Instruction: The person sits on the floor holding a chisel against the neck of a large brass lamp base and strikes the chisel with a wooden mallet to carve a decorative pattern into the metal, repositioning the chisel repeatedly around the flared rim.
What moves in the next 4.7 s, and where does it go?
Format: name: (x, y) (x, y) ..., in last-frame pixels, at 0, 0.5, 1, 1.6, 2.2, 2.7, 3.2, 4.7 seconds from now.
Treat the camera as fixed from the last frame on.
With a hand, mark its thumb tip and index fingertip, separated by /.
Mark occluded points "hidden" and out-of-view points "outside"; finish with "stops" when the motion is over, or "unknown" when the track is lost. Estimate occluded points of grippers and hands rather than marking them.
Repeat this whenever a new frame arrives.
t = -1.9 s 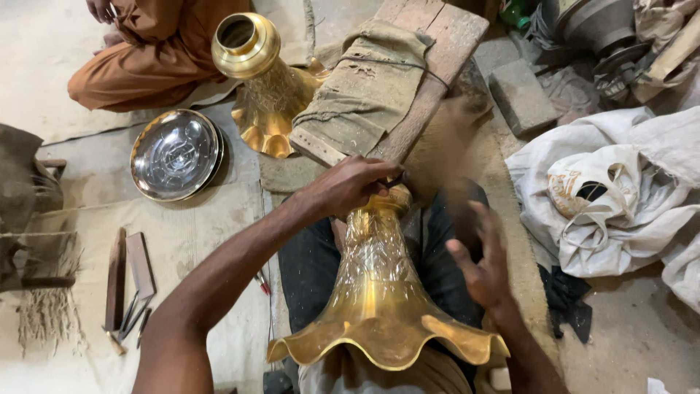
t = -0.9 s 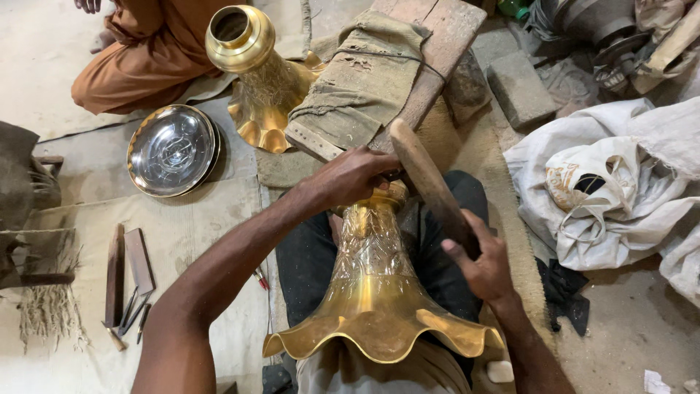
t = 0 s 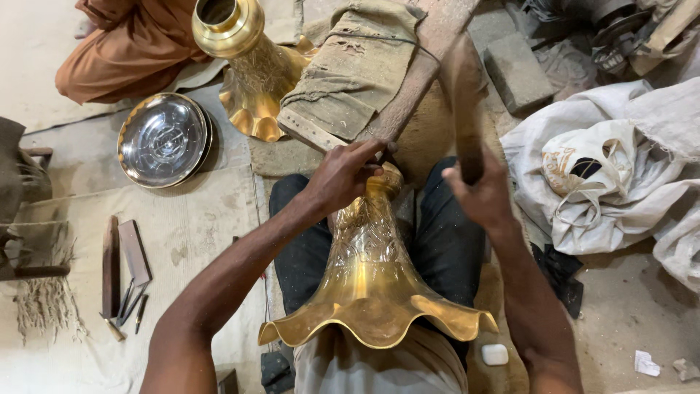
engraved brass lamp base with wavy rim: (370, 266) (370, 266) (370, 266) (370, 266) (370, 261) (375, 279) (386, 259) (367, 271)
wooden mallet stick: (467, 113) (410, 144) (433, 161) (453, 154) (493, 182) (591, 163) (508, 241) (467, 166)
small dark metal chisel: (384, 154) (381, 158) (382, 162) (297, 164) (290, 274) (271, 259) (276, 253) (396, 167)
left hand: (385, 170)/(393, 149) (382, 168)/(392, 146) (374, 173)/(388, 159) (322, 163)/(311, 147) (297, 275)/(290, 260) (287, 278)/(283, 249) (292, 278)/(291, 249) (386, 171)/(405, 160)
right hand: (449, 169)/(458, 154) (458, 188)/(456, 171) (449, 179)/(458, 175) (463, 196)/(473, 180) (466, 265)/(474, 266) (515, 235)/(512, 230) (440, 293)/(444, 292) (444, 195)/(456, 200)

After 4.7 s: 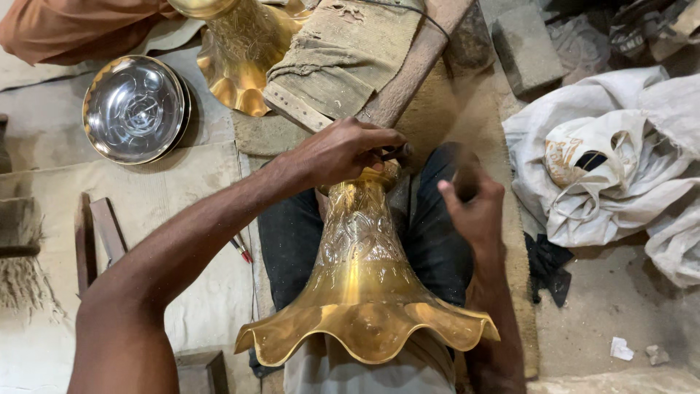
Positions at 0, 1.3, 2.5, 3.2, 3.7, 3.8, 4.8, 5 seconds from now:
wooden mallet stick: (468, 153) (477, 166) (432, 154) (429, 142) (420, 144) (435, 141) (451, 151) (442, 158)
small dark metal chisel: (394, 153) (396, 157) (394, 155) (378, 146) (367, 142) (366, 124) (394, 154) (395, 154)
left hand: (383, 157)/(404, 146) (382, 161)/(403, 150) (382, 151)/(407, 150) (375, 155)/(383, 141) (370, 151)/(378, 129) (366, 138)/(373, 112) (387, 162)/(403, 150) (388, 162)/(400, 149)
right hand: (442, 182)/(455, 188) (436, 178)/(448, 193) (430, 186)/(444, 189) (439, 177)/(453, 170) (466, 186)/(472, 162) (457, 185)/(470, 161) (458, 219)/(466, 191) (451, 223)/(461, 194)

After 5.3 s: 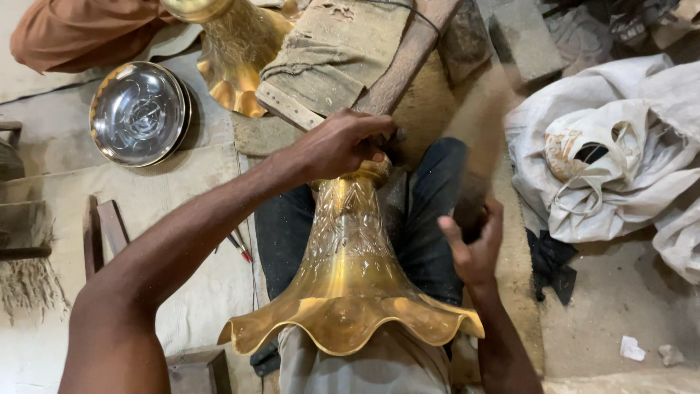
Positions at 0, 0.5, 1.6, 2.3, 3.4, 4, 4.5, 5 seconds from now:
wooden mallet stick: (482, 153) (492, 159) (506, 163) (504, 178) (442, 157) (511, 167) (440, 160) (455, 163)
small dark metal chisel: (389, 139) (402, 152) (402, 154) (402, 156) (406, 155) (408, 156) (407, 156) (396, 155)
left hand: (382, 145)/(392, 144) (393, 152)/(404, 148) (394, 151)/(401, 150) (393, 155)/(406, 154) (395, 152)/(418, 145) (397, 147)/(418, 146) (399, 154)/(409, 155) (385, 154)/(396, 153)
right hand: (444, 216)/(472, 196) (433, 202)/(444, 209) (436, 196)/(446, 196) (430, 205)/(438, 207) (422, 215)/(435, 213) (434, 207)/(446, 204) (419, 217)/(436, 213) (424, 209)/(437, 208)

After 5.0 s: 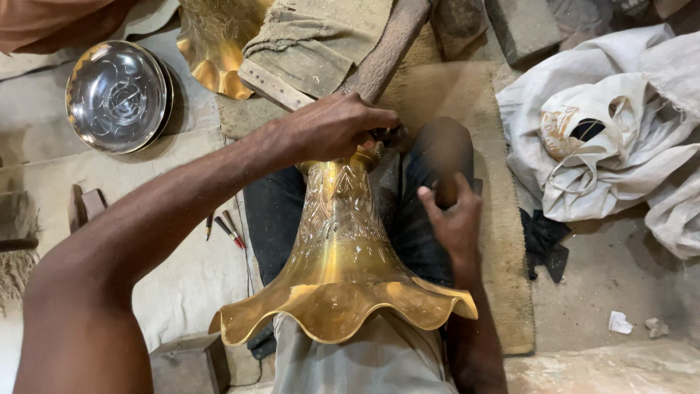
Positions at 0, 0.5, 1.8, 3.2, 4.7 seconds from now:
wooden mallet stick: (448, 142) (476, 134) (366, 94) (363, 108) (396, 94)
small dark metal chisel: (388, 135) (252, 32) (347, 118) (348, 118) (340, 105)
left hand: (377, 133)/(388, 133) (280, 58)/(265, 25) (349, 130)/(351, 107) (344, 131)/(352, 105) (334, 112)/(344, 96)
right hand: (417, 190)/(431, 189) (442, 192)/(459, 190) (411, 168)/(419, 106) (406, 177)/(411, 126) (432, 166)/(444, 109)

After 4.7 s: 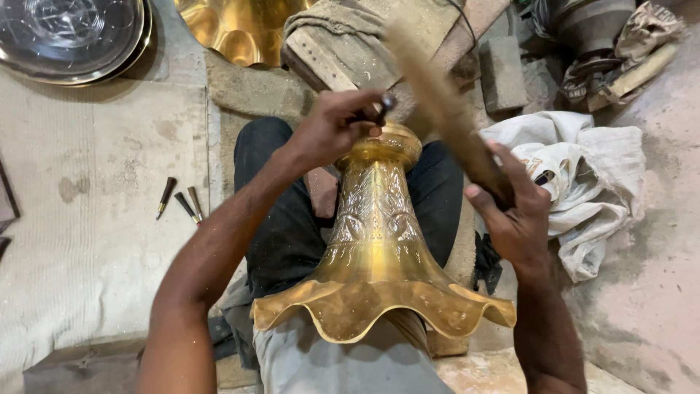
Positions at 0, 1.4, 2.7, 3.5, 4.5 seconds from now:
wooden mallet stick: (451, 118) (510, 81) (518, 84) (421, 106) (458, 108)
small dark metal chisel: (384, 111) (379, 118) (393, 118) (391, 122) (401, 120)
left hand: (374, 115)/(392, 103) (373, 132)/(388, 108) (384, 128)/(400, 113) (377, 130)/(401, 114) (387, 121)/(411, 118)
right hand: (467, 187)/(493, 143) (478, 132)/(499, 122) (456, 138)/(468, 132) (465, 145)/(469, 136) (452, 152)/(462, 142)

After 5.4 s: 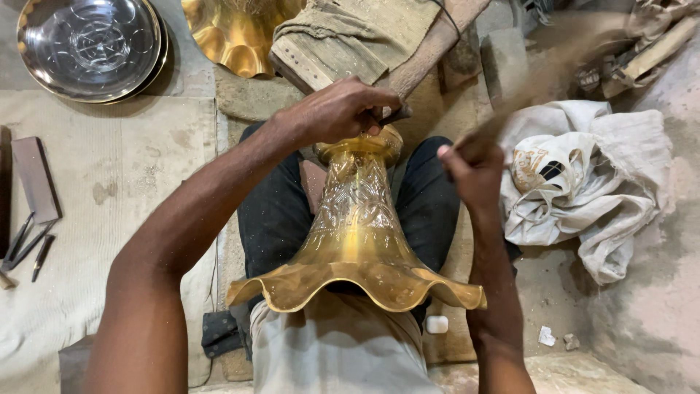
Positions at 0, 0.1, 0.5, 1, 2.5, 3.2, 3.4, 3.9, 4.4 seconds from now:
engraved brass lamp base with wavy rim: (355, 228) (355, 228) (355, 228) (355, 228) (355, 228) (364, 238) (368, 246) (356, 229) (357, 235)
wooden mallet stick: (520, 93) (431, 107) (437, 97) (414, 100) (544, 135) (595, 143) (605, 176) (487, 220) (488, 137)
small dark metal chisel: (395, 115) (395, 114) (370, 110) (362, 107) (236, 138) (247, 228) (201, 203) (224, 221) (337, 109)
left hand: (381, 114)/(401, 113) (379, 114)/(401, 110) (365, 118)/(374, 107) (366, 116)/(366, 102) (262, 149)/(248, 126) (250, 236)/(262, 237) (208, 221)/(227, 223) (232, 238)/(247, 229) (346, 137)/(348, 118)
right hand: (444, 146)/(450, 158) (453, 157)/(457, 149) (456, 138)/(468, 132) (470, 137)/(474, 131) (471, 204)/(480, 208) (502, 221)/(499, 214) (515, 233)/(502, 217) (437, 253)/(429, 252) (458, 204)/(483, 183)

